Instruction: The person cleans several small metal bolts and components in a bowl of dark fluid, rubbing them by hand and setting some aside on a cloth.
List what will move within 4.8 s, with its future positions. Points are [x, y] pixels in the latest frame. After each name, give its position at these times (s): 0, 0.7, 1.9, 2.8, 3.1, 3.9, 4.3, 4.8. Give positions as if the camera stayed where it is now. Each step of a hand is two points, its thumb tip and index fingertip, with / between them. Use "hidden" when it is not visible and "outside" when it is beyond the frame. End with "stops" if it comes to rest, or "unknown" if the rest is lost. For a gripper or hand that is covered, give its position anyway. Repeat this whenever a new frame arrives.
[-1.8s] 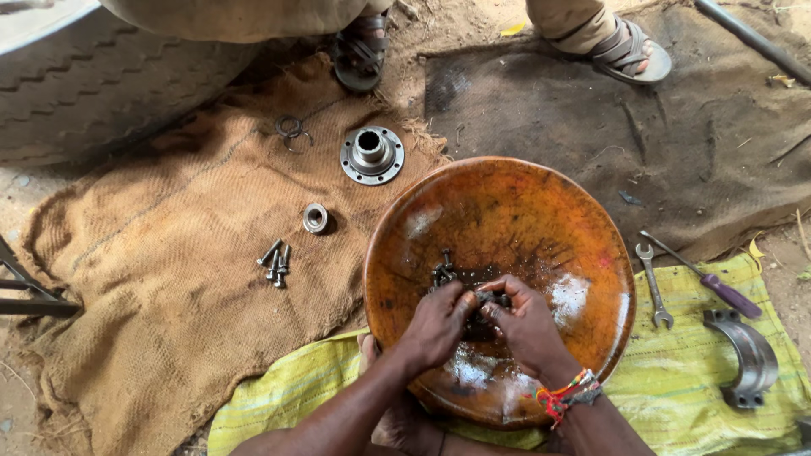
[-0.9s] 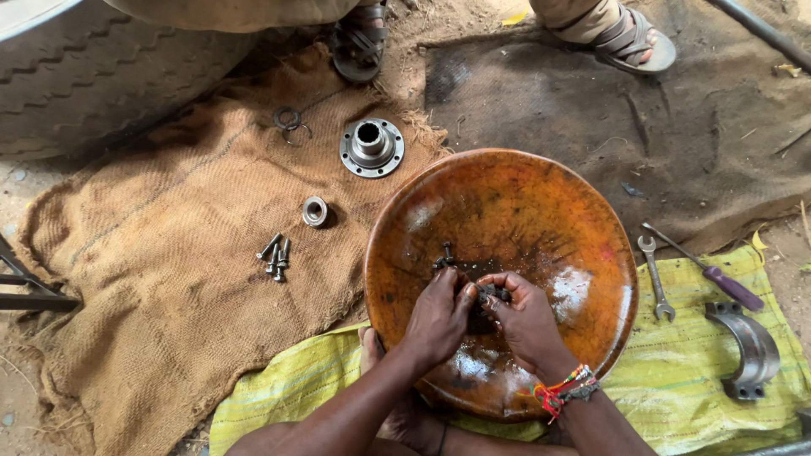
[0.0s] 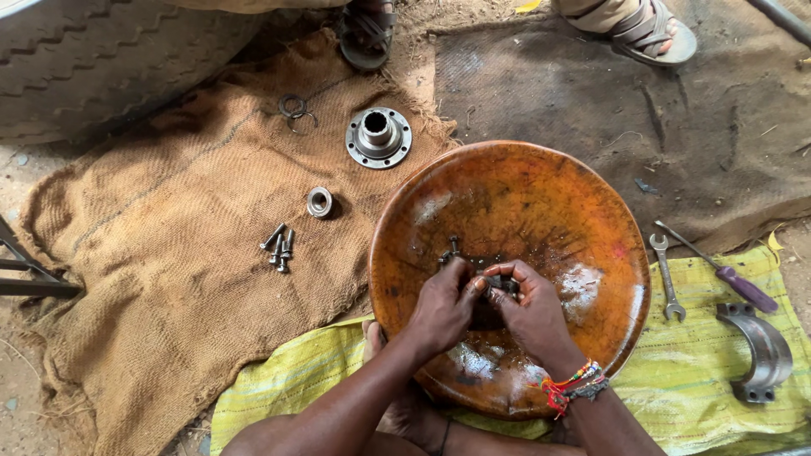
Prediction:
dark oily rag: [501, 284] [487, 295] [509, 279] [491, 277] [499, 279] [489, 276] [500, 285] [537, 268]
steel bolt with nut: hidden [456, 246] [492, 281] [477, 293] [488, 291] [474, 286] [479, 289] [470, 267]
left hand: [480, 279]/[473, 288] [453, 258]/[463, 275] [483, 287]/[485, 309] [472, 291]/[480, 258] [484, 304]/[484, 286] [476, 283]/[477, 268] [480, 288]/[474, 294] [461, 271]/[468, 271]
right hand: [494, 296]/[484, 279] [506, 299]/[505, 282] [500, 289]/[493, 279] [493, 297]/[490, 287] [494, 285]/[499, 279] [492, 290]/[487, 273] [502, 299]/[486, 283] [533, 280]/[525, 258]

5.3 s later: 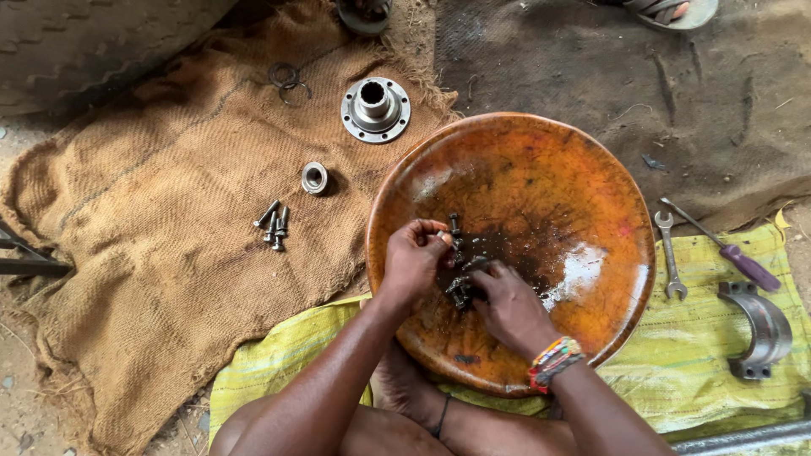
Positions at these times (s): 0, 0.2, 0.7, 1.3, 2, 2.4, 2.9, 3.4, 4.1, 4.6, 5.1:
dark oily rag: [475, 271] [497, 279] [493, 283] [486, 289] [486, 289] [486, 289] [486, 289] [486, 289] [486, 289] [494, 274] [501, 259]
steel bolt with nut: [446, 237] [449, 249] [452, 254] [476, 251] [486, 253] [489, 254] [486, 254] [485, 254] [489, 257] [475, 257] [485, 256]
left hand: [446, 239]/[446, 233] [459, 256]/[453, 253] [444, 264]/[451, 248] [462, 254]/[464, 242] [471, 252]/[473, 247] [472, 247]/[475, 251] [474, 248]/[474, 249] [473, 249]/[475, 251] [482, 265]/[483, 265] [465, 248]/[475, 245] [483, 264]/[490, 264]
right hand: [470, 289]/[473, 265] [491, 286]/[488, 277] [483, 295]/[483, 279] [504, 258]/[496, 241] [501, 261]/[493, 253] [518, 257]/[506, 260] [525, 246]/[504, 277] [526, 249]/[498, 267] [497, 261]/[489, 281] [494, 281]/[481, 268] [498, 256]/[491, 262]

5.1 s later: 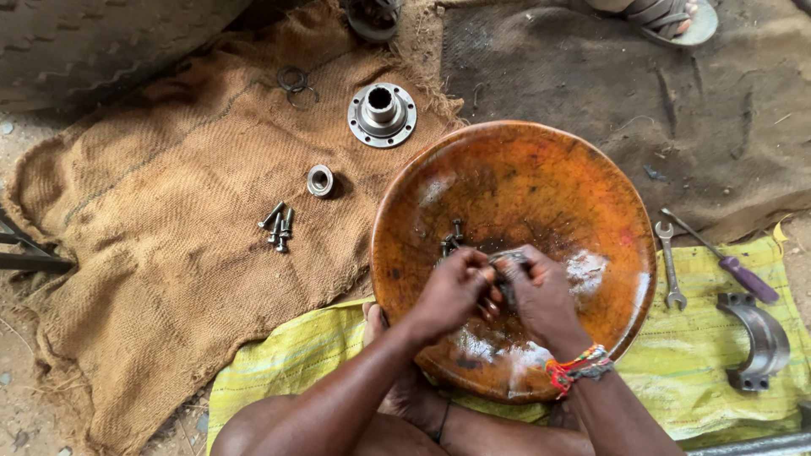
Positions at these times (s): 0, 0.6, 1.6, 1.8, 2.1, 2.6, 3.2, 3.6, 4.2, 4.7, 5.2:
dark oily rag: [507, 267] [522, 280] [526, 276] [528, 275] [521, 291] [530, 285] [534, 291] [534, 306] [534, 287] [526, 304] [523, 307]
left hand: [489, 271]/[495, 272] [490, 280]/[501, 266] [484, 249]/[488, 282] [479, 250]/[484, 274] [484, 253]/[480, 271] [481, 294]/[487, 271] [481, 276]/[491, 263] [484, 276]/[492, 263] [482, 268]/[489, 266] stops
right hand: [503, 265]/[496, 270] [531, 256]/[520, 268] [505, 271]/[501, 269] [509, 276]/[502, 259] [515, 273]/[511, 260] [505, 281]/[501, 258] [522, 276]/[515, 260] [512, 276]/[505, 265] [513, 280]/[509, 263] [534, 262]/[506, 287] [509, 270]/[502, 293]

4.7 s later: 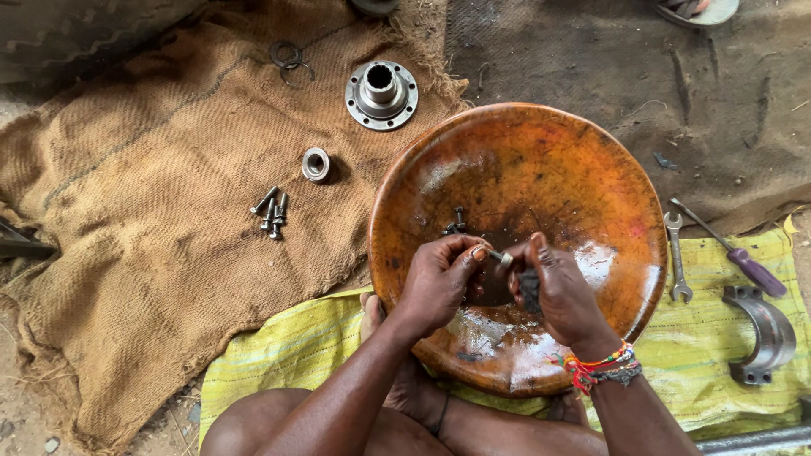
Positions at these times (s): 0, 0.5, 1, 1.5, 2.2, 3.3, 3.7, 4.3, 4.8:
dark oily rag: [530, 290] [526, 293] [515, 294] [515, 295] [482, 277] [487, 266] [484, 281] [496, 271] [506, 263]
steel bolt with nut: [498, 256] [496, 254] [491, 252] [492, 246] [328, 221] stops
left hand: [480, 251]/[488, 255] [483, 250]/[491, 249] [486, 253]/[492, 248] [479, 250]/[480, 234] [456, 283]/[456, 265] [440, 235]/[451, 234] [456, 263]/[457, 235] [485, 262]/[480, 268] [483, 261]/[489, 280]
right hand: [539, 245]/[508, 270] [512, 254]/[504, 277] [506, 258]/[498, 267] [503, 258]/[495, 271] [490, 285]/[493, 273] [491, 296]/[482, 293] [503, 270]/[493, 261] [497, 260]/[495, 278] [496, 266]/[494, 274]

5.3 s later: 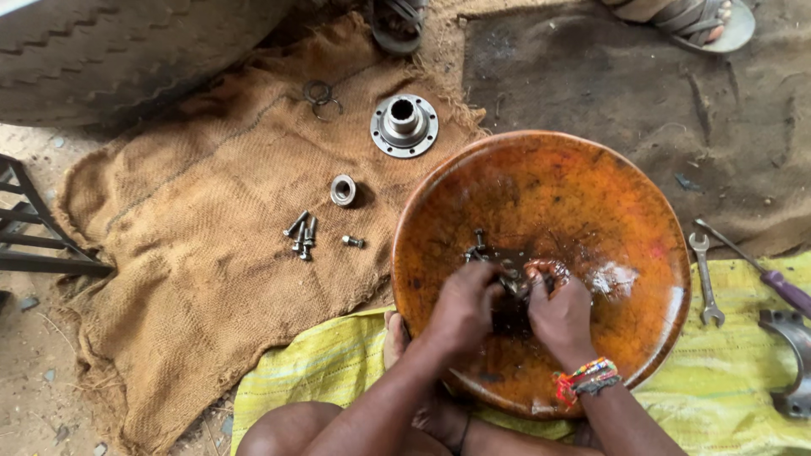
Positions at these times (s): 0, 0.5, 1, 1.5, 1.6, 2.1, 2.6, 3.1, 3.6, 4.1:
dark oily rag: [540, 284] [510, 294] [534, 285] [512, 293] [515, 301] [507, 300] [567, 292] hidden hidden hidden
steel bolt with nut: [509, 281] [476, 271] [505, 296] [490, 287] [495, 293] [488, 292] [499, 296] [511, 300] [525, 302] [464, 290]
left hand: [494, 289]/[505, 275] [479, 282]/[481, 248] [501, 304]/[510, 277] [489, 287]/[495, 279] [490, 294]/[494, 284] [489, 291]/[494, 288] [497, 285]/[489, 281] [508, 308]/[506, 297] [512, 318]/[504, 302] [454, 294]/[451, 283]
right hand: [535, 276]/[533, 278] [531, 297]/[528, 287] [528, 283]/[524, 281] [502, 305]/[502, 280] [507, 307]/[508, 295] [496, 304]/[506, 278] [565, 291]/[563, 285] [542, 295]/[536, 288] [546, 297]/[538, 290] [482, 289]/[475, 283]

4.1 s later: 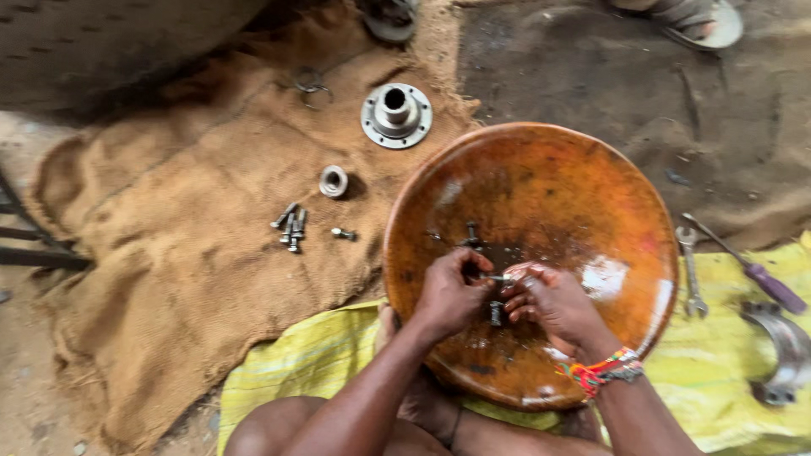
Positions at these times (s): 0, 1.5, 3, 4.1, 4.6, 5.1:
dark oily rag: hidden [554, 278] [570, 280] [556, 292] [573, 288] [575, 289]
steel bolt with nut: [499, 279] [545, 281] [558, 272] [537, 275] stops
left hand: [489, 282]/[486, 271] [535, 281]/[535, 277] [545, 281]/[549, 286] [535, 276]/[534, 285] [551, 269]/[541, 282] [541, 271]/[541, 282]
right hand: [518, 279]/[510, 272] [554, 293]/[546, 276] [564, 277]/[559, 273] [557, 295]/[549, 292] [566, 295]/[554, 284] [559, 296]/[551, 284]

